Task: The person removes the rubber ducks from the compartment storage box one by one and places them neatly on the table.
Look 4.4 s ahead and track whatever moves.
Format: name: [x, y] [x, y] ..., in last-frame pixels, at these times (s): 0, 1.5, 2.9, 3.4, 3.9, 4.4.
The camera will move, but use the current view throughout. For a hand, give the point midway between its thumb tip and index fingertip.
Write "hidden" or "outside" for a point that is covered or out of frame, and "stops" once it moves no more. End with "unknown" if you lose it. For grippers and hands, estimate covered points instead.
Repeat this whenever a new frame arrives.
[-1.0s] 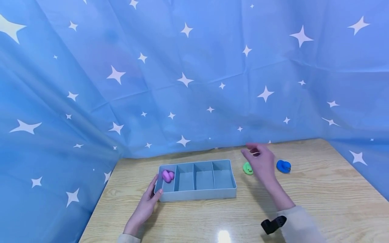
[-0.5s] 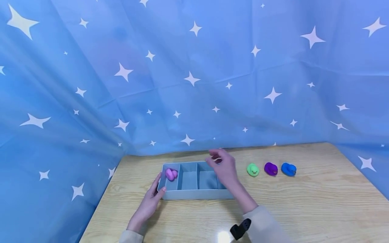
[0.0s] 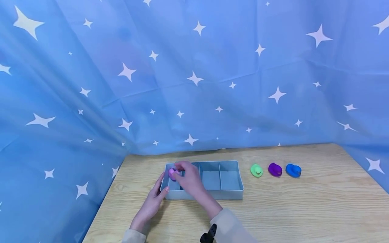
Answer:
right hand: [177, 169] [174, 171] [177, 177] stops

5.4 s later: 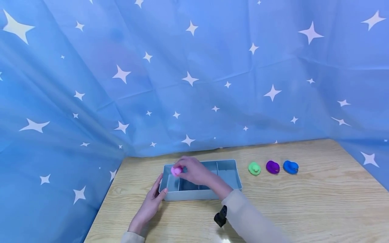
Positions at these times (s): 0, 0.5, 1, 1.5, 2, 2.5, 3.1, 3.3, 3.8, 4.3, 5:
pink rubber duck: [176, 171] [192, 164] [205, 158] [223, 153] [247, 150] [275, 148] [304, 154] [309, 158] [309, 163] [310, 166] hidden
right hand: [179, 173] [195, 166] [209, 161] [226, 157] [252, 153] [281, 151] [309, 156] [314, 160] [315, 165] [316, 166] unknown

